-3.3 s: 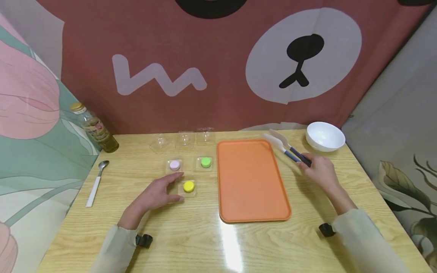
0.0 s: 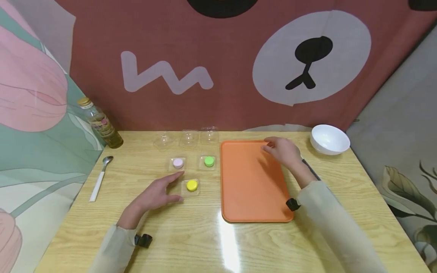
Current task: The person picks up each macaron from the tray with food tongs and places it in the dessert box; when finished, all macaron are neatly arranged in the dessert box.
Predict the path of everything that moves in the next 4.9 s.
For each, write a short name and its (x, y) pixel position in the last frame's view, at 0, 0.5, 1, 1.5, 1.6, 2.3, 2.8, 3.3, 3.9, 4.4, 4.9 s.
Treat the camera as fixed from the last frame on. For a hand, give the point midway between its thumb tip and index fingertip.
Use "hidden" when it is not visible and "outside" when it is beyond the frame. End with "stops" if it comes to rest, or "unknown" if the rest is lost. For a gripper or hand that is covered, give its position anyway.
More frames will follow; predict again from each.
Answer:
right hand: (265, 144) (245, 137) (230, 132) (222, 134) stops

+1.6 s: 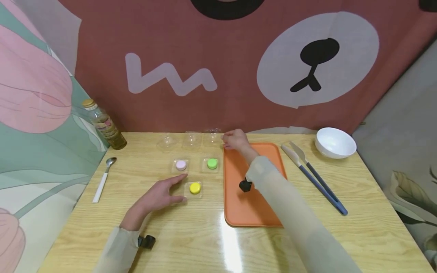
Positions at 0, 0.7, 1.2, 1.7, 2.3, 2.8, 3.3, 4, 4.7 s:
clear plastic dessert box lid: (213, 137) (213, 137) (213, 137) (213, 137) (213, 137) (211, 138) (212, 139) (214, 143) (216, 151)
right hand: (224, 136) (223, 139) (223, 139) (222, 140) (222, 140) (221, 139) (224, 138) (225, 142) (229, 152)

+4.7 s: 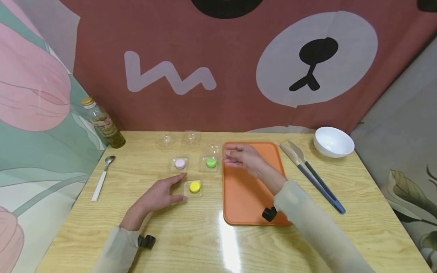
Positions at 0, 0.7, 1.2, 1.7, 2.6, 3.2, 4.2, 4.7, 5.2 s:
clear plastic dessert box lid: (215, 149) (215, 161) (214, 163) (210, 161) (205, 165) stops
left hand: (188, 185) (188, 186) (183, 182) (182, 164) (194, 169) (194, 169) (194, 164) (196, 166) (194, 163)
right hand: (227, 151) (230, 161) (230, 163) (224, 162) (217, 165) (217, 165) (218, 162) (217, 159) (218, 156)

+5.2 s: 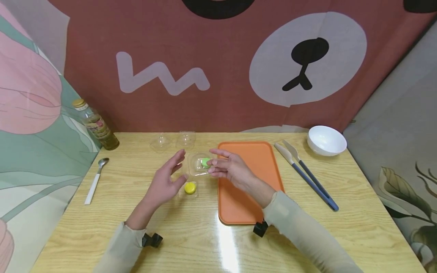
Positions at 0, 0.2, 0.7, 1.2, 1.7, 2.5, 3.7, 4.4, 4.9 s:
clear plastic dessert box lid: (199, 164) (200, 166) (196, 172) (194, 176) (192, 184) (189, 186) stops
left hand: (188, 163) (192, 167) (195, 173) (192, 175) (192, 180) (186, 187) stops
right hand: (212, 156) (210, 159) (207, 166) (201, 172) (200, 180) (193, 186) stops

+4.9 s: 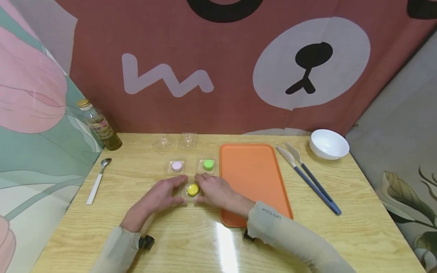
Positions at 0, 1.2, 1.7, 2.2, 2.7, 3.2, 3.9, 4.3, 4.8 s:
left hand: (188, 189) (185, 184) (183, 178) (160, 163) (164, 164) (167, 167) stops
right hand: (196, 190) (199, 181) (201, 144) (200, 133) (202, 134) (202, 137) (201, 139) (198, 140) (202, 141)

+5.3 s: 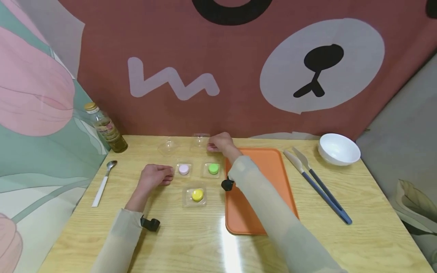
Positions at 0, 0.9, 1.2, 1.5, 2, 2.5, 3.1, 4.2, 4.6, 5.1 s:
clear plastic dessert box lid: (200, 140) (202, 136) (201, 137) (198, 139) (190, 151) (188, 157) (190, 157) (191, 156) stops
left hand: (174, 169) (173, 169) (171, 168) (170, 164) (171, 165) (169, 163) (180, 155) (184, 152) (188, 154) (186, 151)
right hand: (210, 141) (212, 136) (211, 137) (209, 139) (202, 148) (202, 154) (201, 152) (198, 149) stops

